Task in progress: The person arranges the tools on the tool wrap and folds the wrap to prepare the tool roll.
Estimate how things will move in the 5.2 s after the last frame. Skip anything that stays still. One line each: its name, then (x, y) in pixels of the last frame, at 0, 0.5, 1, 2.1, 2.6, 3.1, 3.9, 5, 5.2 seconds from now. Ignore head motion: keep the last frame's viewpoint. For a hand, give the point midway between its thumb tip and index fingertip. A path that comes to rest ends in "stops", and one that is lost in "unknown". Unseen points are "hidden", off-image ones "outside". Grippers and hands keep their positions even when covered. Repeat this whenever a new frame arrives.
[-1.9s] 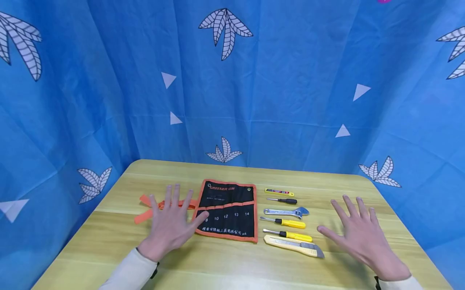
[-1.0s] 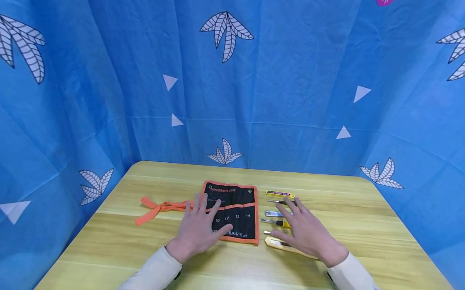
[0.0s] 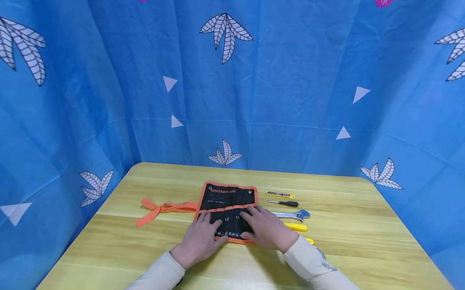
black tool wrap with orange trim and ties: (227, 213) (225, 212) (222, 213) (219, 214) stops
left hand: (227, 228) (224, 230) (222, 229) (222, 223) (223, 225) (220, 226) (214, 227) (223, 230) (223, 231)
right hand: (242, 223) (240, 220) (236, 223) (236, 220) (233, 215) (233, 219) (231, 227) (229, 219) (229, 220)

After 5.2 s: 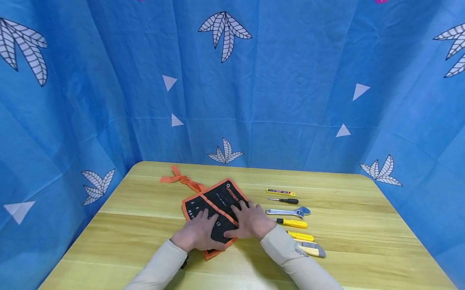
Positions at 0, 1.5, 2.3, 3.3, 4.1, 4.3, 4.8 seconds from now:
black tool wrap with orange trim and ties: (219, 215) (222, 214) (223, 213) (225, 213) (228, 213) stops

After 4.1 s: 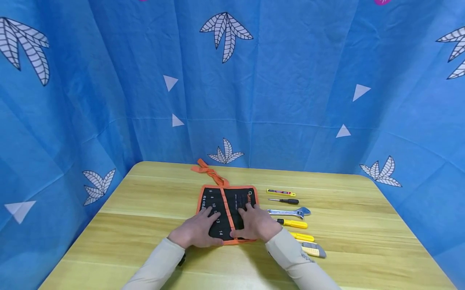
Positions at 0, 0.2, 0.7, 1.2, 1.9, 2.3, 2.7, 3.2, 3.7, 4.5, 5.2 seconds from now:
pale yellow utility knife: (306, 249) (306, 249) (306, 249) (306, 249) (306, 249) (306, 249) (306, 249) (306, 249) (296, 247) stops
right hand: (236, 220) (236, 221) (236, 222) (242, 221) (260, 226) (271, 230) (285, 237) (299, 245) (301, 247) (306, 252) (307, 252)

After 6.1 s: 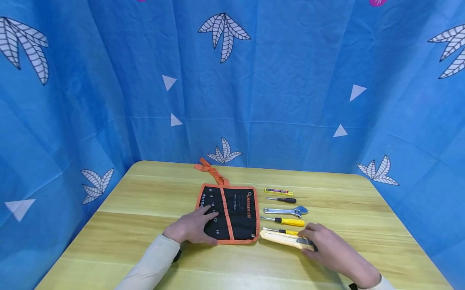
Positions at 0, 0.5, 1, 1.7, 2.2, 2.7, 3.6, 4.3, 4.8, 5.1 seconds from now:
pale yellow utility knife: (290, 240) (278, 235) (269, 233) (262, 234) (259, 233) (256, 230) (248, 232) (246, 233) stops
right hand: (299, 245) (288, 240) (281, 237) (274, 236) (271, 236) (267, 237) (261, 236) (258, 236) (266, 237) (264, 236)

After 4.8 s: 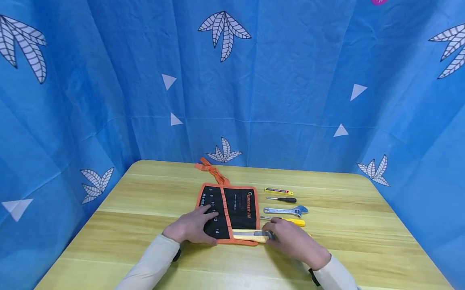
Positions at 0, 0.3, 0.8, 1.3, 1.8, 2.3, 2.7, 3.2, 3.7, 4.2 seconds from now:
pale yellow utility knife: (248, 235) (246, 234) (243, 234) (241, 234) (240, 234) stops
right hand: (266, 237) (265, 236) (261, 236) (258, 236) (256, 236) (254, 236) (251, 236) (249, 235) (246, 234) (244, 234)

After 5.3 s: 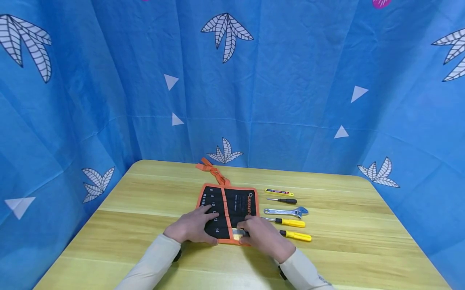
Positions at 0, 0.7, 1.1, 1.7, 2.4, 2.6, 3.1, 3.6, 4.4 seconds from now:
right hand: (238, 235) (242, 235) (245, 234) (244, 234) (243, 234) (243, 234) (243, 233) (248, 232) (269, 228)

